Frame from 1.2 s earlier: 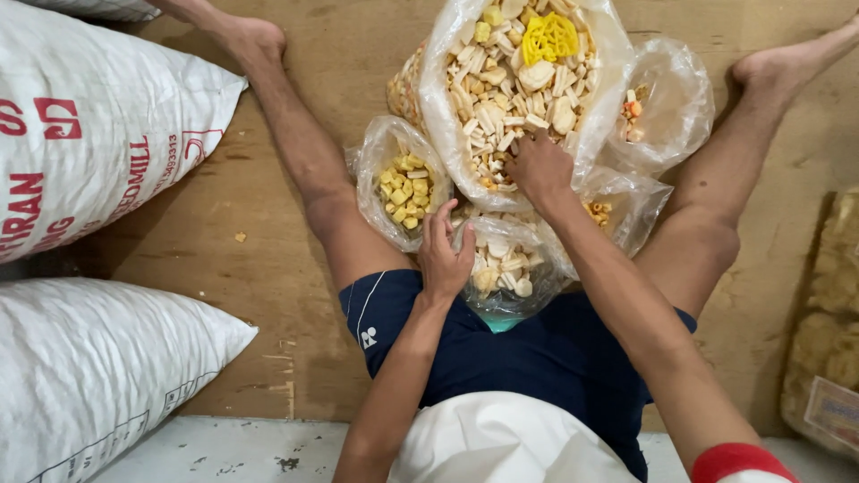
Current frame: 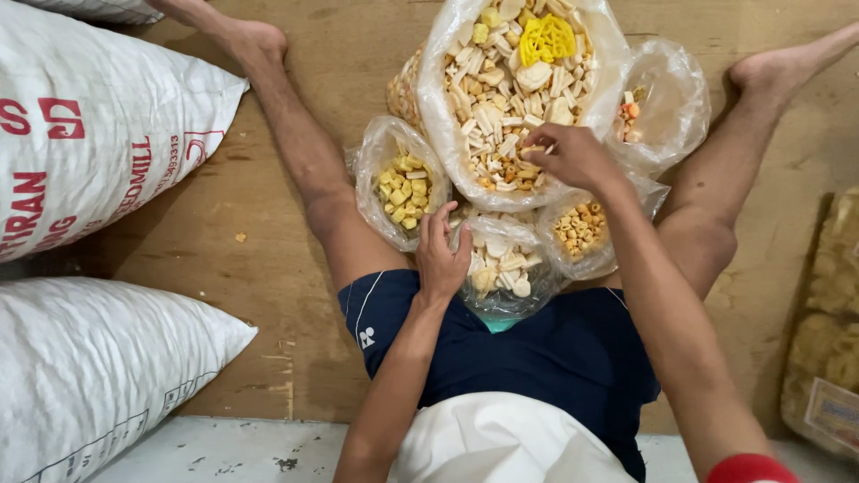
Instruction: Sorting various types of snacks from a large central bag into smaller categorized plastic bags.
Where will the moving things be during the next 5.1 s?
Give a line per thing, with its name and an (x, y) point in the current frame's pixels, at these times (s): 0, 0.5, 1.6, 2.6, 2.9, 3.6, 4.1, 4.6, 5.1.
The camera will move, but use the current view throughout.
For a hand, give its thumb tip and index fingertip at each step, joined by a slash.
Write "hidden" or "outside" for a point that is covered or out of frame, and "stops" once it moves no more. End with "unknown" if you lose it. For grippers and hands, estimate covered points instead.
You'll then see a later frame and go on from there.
small orange snack piece: (532, 152) (565, 174) hidden hidden hidden hidden hidden hidden hidden
right hand: (529, 159)/(527, 144) (570, 189)/(560, 173) (536, 167)/(536, 156) (523, 160)/(524, 146) (504, 162)/(501, 150) (500, 164)/(497, 156) (495, 182)/(485, 155) (487, 182)/(483, 159) (496, 174)/(492, 157)

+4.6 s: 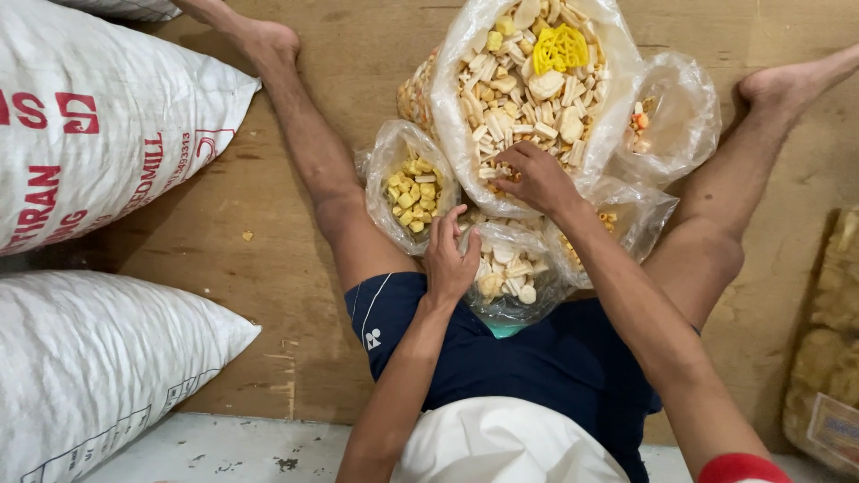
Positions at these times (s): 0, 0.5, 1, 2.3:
pale cracker piece: hidden hidden (511, 169) (492, 267)
right hand: (497, 187)/(493, 164) (505, 179)/(502, 162) (510, 181)/(509, 164) (496, 274)/(492, 258)

